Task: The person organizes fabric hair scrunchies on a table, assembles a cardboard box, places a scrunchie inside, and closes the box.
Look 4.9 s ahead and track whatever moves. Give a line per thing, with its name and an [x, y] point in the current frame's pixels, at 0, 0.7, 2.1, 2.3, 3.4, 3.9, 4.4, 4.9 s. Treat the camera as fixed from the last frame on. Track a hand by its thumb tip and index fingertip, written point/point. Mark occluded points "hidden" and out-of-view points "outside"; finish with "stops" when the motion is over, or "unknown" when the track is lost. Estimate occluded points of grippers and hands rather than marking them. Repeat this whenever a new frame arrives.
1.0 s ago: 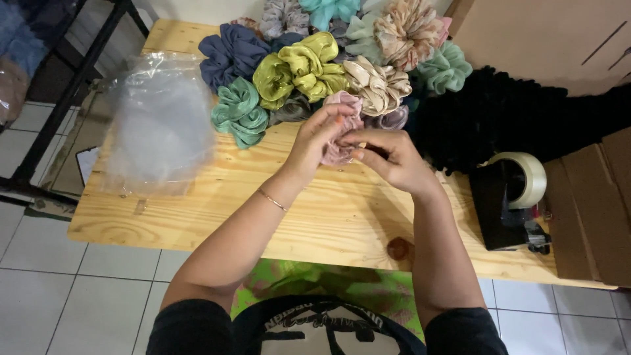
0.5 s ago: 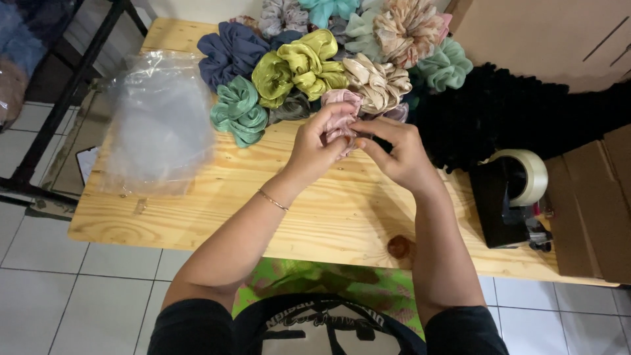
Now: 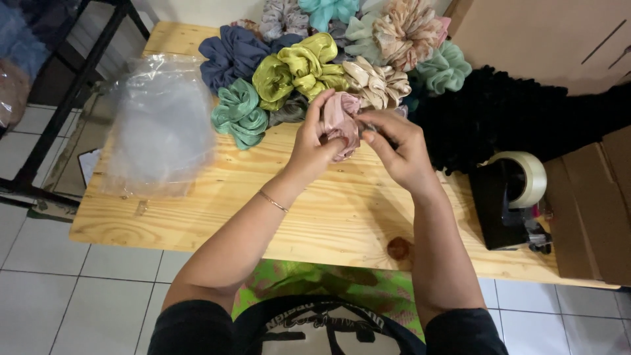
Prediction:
pink satin scrunchie: [341, 123] [344, 123] [345, 124] [345, 125] [344, 123] [344, 125] [353, 116] [344, 122]
small black thread snips: [379, 133] hidden hidden [378, 131] [383, 142] [381, 143] [385, 137] [374, 149]
left hand: [347, 140]/[335, 88] [347, 148]/[352, 106] [346, 129]/[344, 96] [348, 132]/[345, 100] [344, 140]/[335, 88] [345, 142]/[342, 94] [348, 148]/[351, 98] [344, 129]/[334, 86]
right hand: [364, 132]/[356, 117] [371, 127]/[361, 121] [363, 132]/[353, 122] [370, 127]/[363, 119] [361, 135]/[350, 124] [363, 132]/[353, 124] [363, 129]/[365, 119] [347, 148]/[345, 139]

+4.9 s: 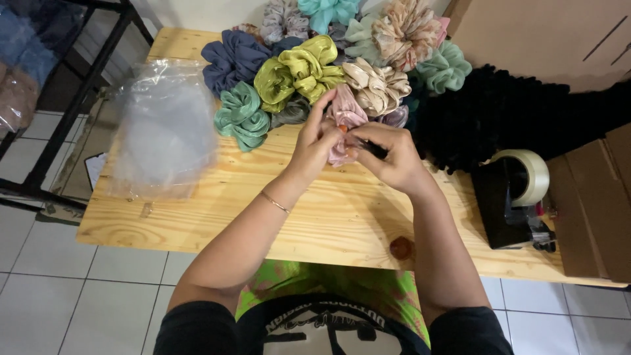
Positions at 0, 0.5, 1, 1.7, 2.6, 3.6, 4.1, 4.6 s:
small black thread snips: [374, 149] [380, 137] [376, 145] hidden hidden [375, 128] [367, 128] [376, 142]
left hand: [344, 129]/[333, 87] [344, 141]/[337, 91] [345, 129]/[336, 87] [344, 144]/[345, 96] [344, 134]/[350, 120] [343, 142]/[340, 102] [342, 127]/[343, 110] [344, 138]/[348, 111]
right hand: [347, 148]/[345, 139] [357, 136]/[356, 120] [355, 141]/[347, 126] [373, 126]/[360, 113] [364, 135]/[350, 128] [384, 119]/[370, 115] [371, 126]/[355, 118] [356, 137]/[352, 130]

